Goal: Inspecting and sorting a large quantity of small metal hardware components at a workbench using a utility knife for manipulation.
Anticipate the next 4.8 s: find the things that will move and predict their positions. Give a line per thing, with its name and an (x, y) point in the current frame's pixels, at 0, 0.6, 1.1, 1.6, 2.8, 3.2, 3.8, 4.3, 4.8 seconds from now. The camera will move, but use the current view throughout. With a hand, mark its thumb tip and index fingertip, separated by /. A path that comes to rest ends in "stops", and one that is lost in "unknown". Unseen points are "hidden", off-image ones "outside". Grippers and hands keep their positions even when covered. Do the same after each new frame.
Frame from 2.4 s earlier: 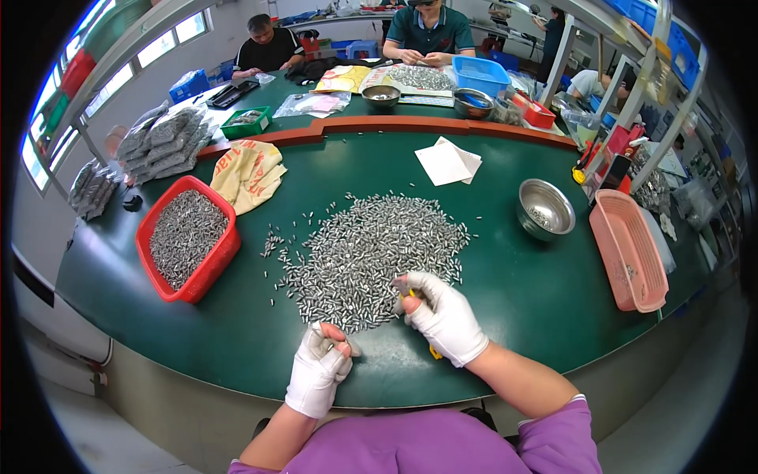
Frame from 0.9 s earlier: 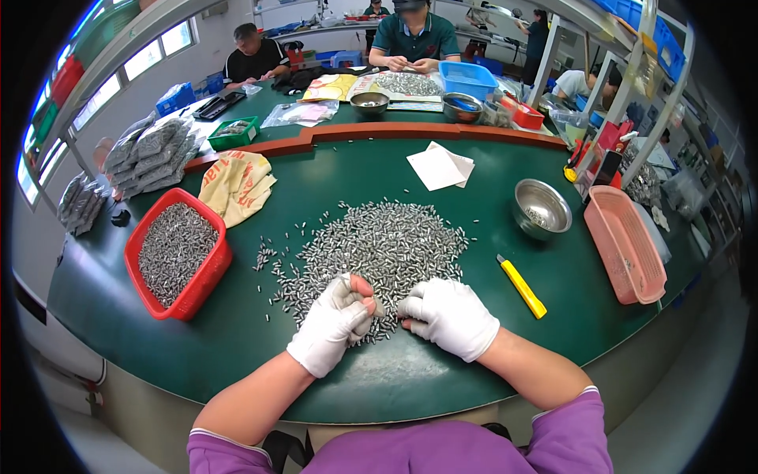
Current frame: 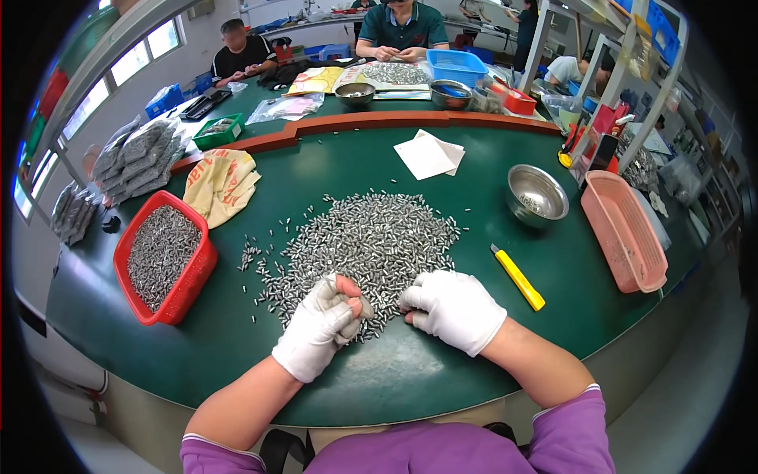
left hand: (357, 304)/(352, 293) (359, 298)/(362, 287) (364, 302)/(366, 295) (372, 312)/(375, 308) (373, 313)/(377, 311) stops
right hand: (407, 317)/(410, 307) (406, 308)/(409, 299) (397, 289)/(389, 283) (390, 318)/(393, 305) stops

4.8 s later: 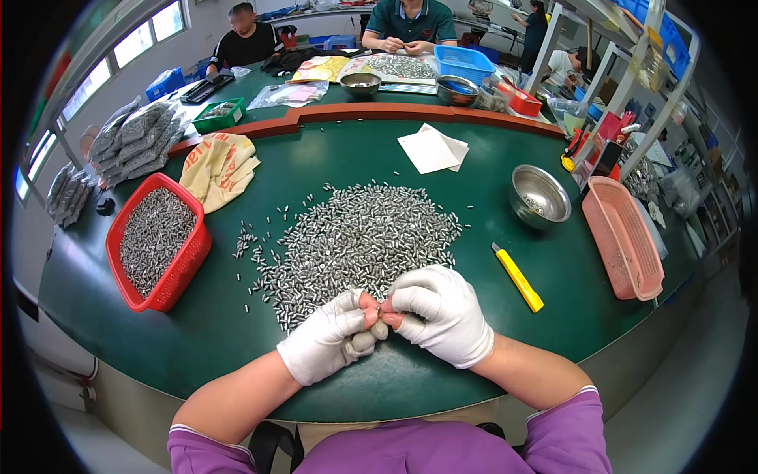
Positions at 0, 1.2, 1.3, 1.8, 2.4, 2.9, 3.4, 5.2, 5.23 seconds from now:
yellow utility knife: (518, 278) (518, 278) (518, 278) (518, 278) (518, 278) (518, 278) (518, 278) (519, 298) (513, 317)
left hand: (369, 310)/(370, 308) (372, 313)/(374, 313) (367, 307)/(371, 311) (365, 305)/(370, 311) (365, 305)/(366, 315) (365, 306)/(369, 312) (365, 306)/(369, 313) (357, 377)/(354, 373) (358, 377)/(355, 373)
right hand: (387, 318)/(397, 308) (384, 320)/(386, 305) (386, 318)/(386, 303) (383, 320)/(382, 304) (383, 318)/(383, 302) (383, 320)/(380, 304) (382, 318)/(381, 301) (522, 320)/(524, 304) (516, 341)/(516, 320)

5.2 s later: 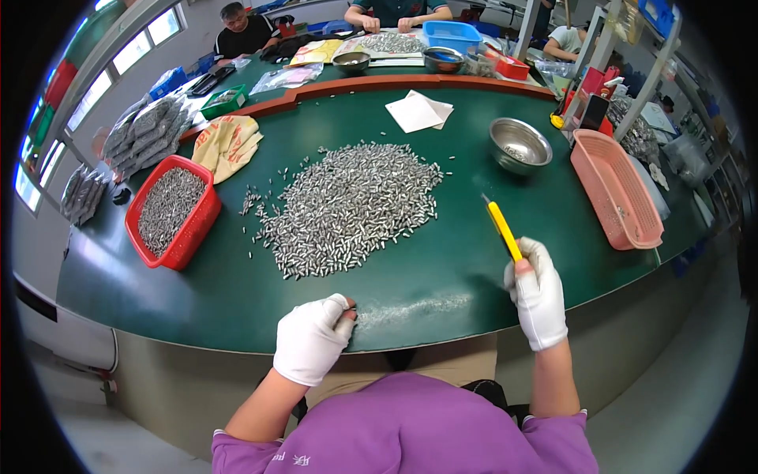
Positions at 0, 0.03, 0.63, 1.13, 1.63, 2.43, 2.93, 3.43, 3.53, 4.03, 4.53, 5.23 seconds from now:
yellow utility knife: (505, 233) (497, 250) (388, 331) (385, 329) (385, 329) (385, 328) (472, 250) (489, 251) stops
small metal cylinder: hidden hidden (357, 308) (358, 309) (358, 311) (355, 312) (340, 304) (349, 308) (348, 310) (323, 290) (331, 288) hidden
left hand: (352, 312)/(348, 308) (352, 313)/(350, 308) (352, 311)/(347, 310) (351, 315)/(346, 313) (344, 317)/(342, 314) (349, 318)/(342, 316) (337, 310)/(335, 302) (346, 308)/(347, 304) (349, 309)/(350, 306) (320, 288)/(330, 291) (323, 284)/(335, 289) (319, 207)/(320, 214)
right hand: (510, 256)/(514, 244) (503, 275)/(505, 259) (414, 361)/(393, 323) (413, 360)/(392, 320) (410, 362)/(391, 322) (412, 361)/(391, 322) (485, 291)/(473, 254) (388, 332)/(367, 309) (382, 330)/(362, 309) (381, 326)/(370, 313) (357, 338)/(346, 325) (379, 262)/(379, 256)

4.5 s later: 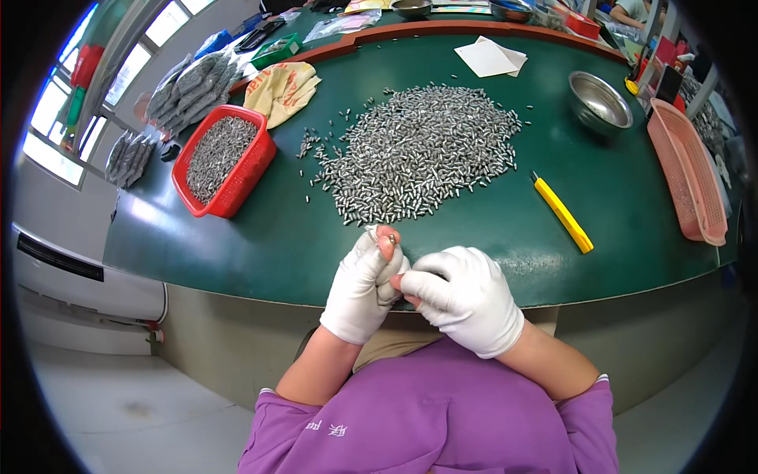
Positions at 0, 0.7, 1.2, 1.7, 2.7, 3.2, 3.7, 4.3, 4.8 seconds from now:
yellow utility knife: (563, 213) (563, 213) (563, 213) (563, 213) (563, 213) (557, 207) (560, 213) (448, 300) (436, 297)
small metal cylinder: hidden hidden hidden hidden (422, 191) (378, 228) (391, 246) (407, 266) (408, 268)
left hand: (383, 235)/(395, 241) (380, 148)/(381, 156) (397, 167)/(411, 172) (430, 204)/(433, 209) (409, 189)/(416, 195) (375, 225)/(376, 227) (399, 260)/(395, 257) (397, 269)/(395, 266) (399, 272)/(395, 273)
right hand: (416, 298)/(405, 282) (445, 213)/(446, 206) (439, 211)/(443, 201) (439, 212)/(440, 194) (432, 204)/(438, 188) (544, 208)/(556, 177) (558, 238)/(567, 224) (466, 331)/(456, 280) (459, 328)/(440, 278)

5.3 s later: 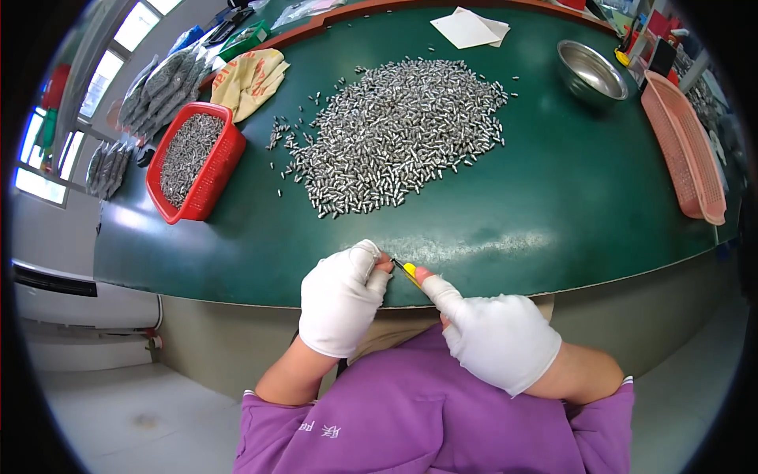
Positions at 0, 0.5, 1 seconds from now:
yellow utility knife: (424, 284) (570, 176) (562, 182)
small metal cylinder: (392, 261) (355, 252) (355, 246)
left hand: (379, 266)/(378, 265) (347, 254)/(359, 251) (347, 244)/(363, 249)
right hand: (452, 322)/(430, 268) (578, 204)/(581, 164) (574, 206)/(580, 172)

